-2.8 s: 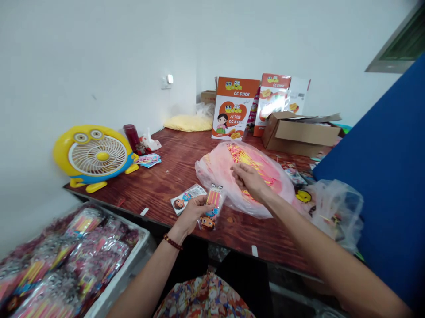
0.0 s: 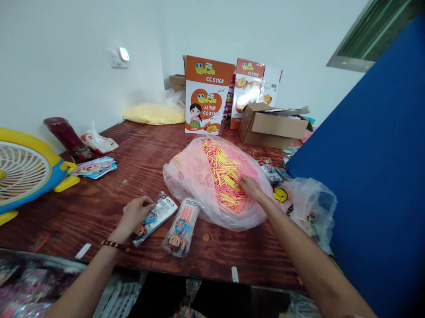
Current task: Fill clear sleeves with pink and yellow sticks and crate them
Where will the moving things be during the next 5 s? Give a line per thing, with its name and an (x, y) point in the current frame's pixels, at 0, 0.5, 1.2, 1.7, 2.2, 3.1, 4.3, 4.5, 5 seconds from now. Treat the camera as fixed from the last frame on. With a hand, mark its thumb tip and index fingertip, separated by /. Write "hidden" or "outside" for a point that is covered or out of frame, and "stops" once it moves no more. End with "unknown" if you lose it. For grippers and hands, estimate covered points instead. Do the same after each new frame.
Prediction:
clear cartoon-printed sleeve: (153, 218) (153, 216) (151, 212) (179, 229) (181, 233) (172, 239) (167, 245) (169, 246) (174, 243)
bunch of mostly pink sticks: hidden hidden hidden hidden (239, 188) (236, 186) (205, 191) (196, 192) (189, 205)
left hand: (154, 203)/(153, 207) (152, 202)/(154, 201) (155, 198)/(152, 195) (183, 212)/(177, 212) (187, 215)/(181, 217) (176, 218)/(172, 219) (182, 225)/(180, 234) (180, 226)/(180, 234) (181, 223)/(182, 230)
right hand: (239, 182)/(240, 185) (237, 179)/(241, 183) (236, 185)/(240, 190) (237, 187)/(238, 188) (239, 186)/(239, 189) (231, 186)/(232, 188) unknown

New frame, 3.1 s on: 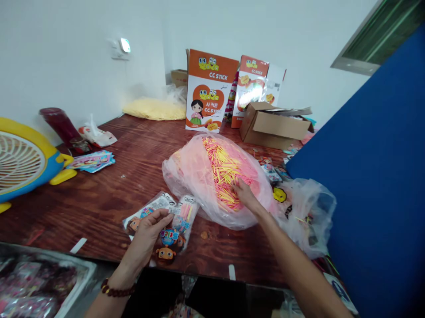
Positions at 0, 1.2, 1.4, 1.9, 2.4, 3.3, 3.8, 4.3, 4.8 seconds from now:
clear cartoon-printed sleeve: (169, 237) (164, 242) (166, 243) (172, 241) (173, 231) (174, 229) (176, 227) (177, 226) (177, 230)
bunch of mostly pink sticks: (235, 185) (205, 189) (196, 190) (188, 202) (179, 220) (176, 215) (179, 214) (181, 214) (181, 216)
left hand: (175, 215)/(170, 216) (180, 222)/(178, 231) (178, 224)/(178, 231) (179, 221)/(180, 227) (181, 216)/(182, 218) (183, 219)/(184, 215) (185, 219)/(187, 217) (188, 222)/(190, 222) (189, 224)/(188, 228)

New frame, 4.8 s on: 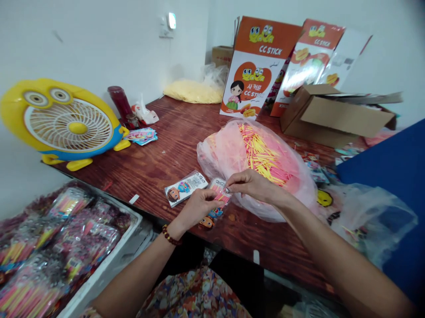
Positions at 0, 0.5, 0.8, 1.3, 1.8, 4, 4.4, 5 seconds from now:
single pink stick: hidden (229, 178) (247, 179) hidden hidden hidden hidden hidden
left hand: (226, 203)/(223, 207) (225, 200)/(220, 202) (221, 196)/(220, 196) (222, 198)/(221, 191) (207, 193)/(208, 196) (188, 175)/(184, 177) (187, 175)/(183, 176) (190, 177)/(187, 177)
right hand: (227, 190)/(226, 193) (237, 168)/(238, 170) (243, 165)/(243, 169) (221, 188)/(224, 193) (218, 196)/(218, 203) (271, 183)/(265, 182) (272, 181)/(269, 182) unknown

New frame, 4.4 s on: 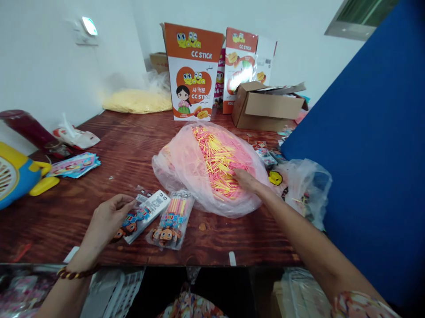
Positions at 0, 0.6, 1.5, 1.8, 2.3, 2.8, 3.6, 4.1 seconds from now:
clear cartoon-printed sleeve: (132, 217) (135, 217) (138, 219) (137, 222) (143, 226) (161, 224) (159, 234) (165, 228)
bunch of pink and yellow sticks: hidden hidden (231, 175) (230, 178) (234, 169) (199, 179) (178, 181) (182, 184)
left hand: (138, 201)/(135, 203) (141, 203)/(139, 202) (145, 206)/(141, 205) (143, 207)/(140, 206) (152, 206)/(147, 207) (161, 204)/(159, 211) (155, 214)/(156, 227) (158, 212)/(163, 221)

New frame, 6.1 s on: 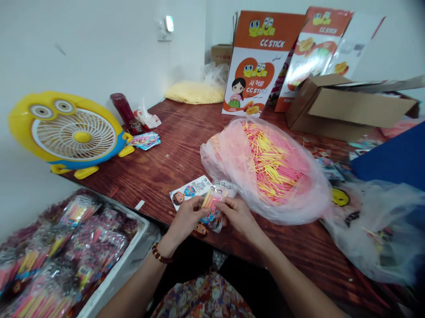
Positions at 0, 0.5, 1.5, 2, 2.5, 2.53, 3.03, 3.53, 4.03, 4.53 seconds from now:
clear cartoon-printed sleeve: (209, 213) (219, 206) stops
clear cartoon-printed sleeve: hidden hidden (193, 190) (190, 191) (191, 188) (191, 189) (190, 186) (190, 188) (185, 178) (189, 190)
bunch of pink and yellow sticks: (212, 201) (218, 195) stops
bunch of mostly yellow sticks: hidden hidden hidden hidden hidden hidden (287, 170) (278, 178) (278, 177) (281, 178)
left hand: (214, 207)/(212, 202) (202, 194)/(201, 185) (195, 182)/(192, 181) (195, 182)/(191, 182) (193, 178)/(190, 180) (193, 178)/(190, 180) (191, 176)/(189, 178) (190, 175)/(191, 175) (191, 168)/(185, 169) (194, 179)/(194, 182)
right hand: (216, 200)/(218, 210) (243, 189)/(243, 196) (288, 175)/(283, 175) (290, 175)/(286, 176) (283, 179)/(276, 177) (284, 178)/(277, 177) (283, 170)/(287, 176) (278, 178)/(278, 181) stops

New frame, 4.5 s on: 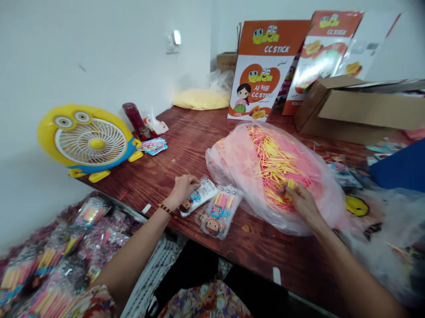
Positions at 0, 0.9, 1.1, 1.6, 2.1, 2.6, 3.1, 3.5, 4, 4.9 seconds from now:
clear cartoon-printed sleeve: (193, 196) (203, 219) (204, 222) (209, 222) (212, 221) (215, 213) (218, 212) (220, 211) (212, 220) (221, 209)
bunch of mostly yellow sticks: (289, 185) (222, 190) (226, 190) (248, 185) (237, 188) (219, 205) (223, 200) (223, 199) (216, 209) (224, 200)
left hand: (199, 184)/(199, 187) (217, 204)/(212, 208) (219, 207)/(213, 215) (215, 208)/(216, 217) (216, 205)/(218, 213) (222, 197)/(223, 200) (226, 204)/(225, 203) (226, 206)/(225, 205) (219, 217)/(214, 216) (219, 204)/(217, 201)
right hand: (284, 186)/(284, 186) (220, 192)/(226, 199) (223, 194)/(230, 201) (245, 178)/(242, 176) (233, 188)/(231, 186) (227, 195)/(221, 179) (232, 197)/(233, 202) (228, 202)/(229, 207) (219, 216)/(219, 221) (237, 212)/(235, 208)

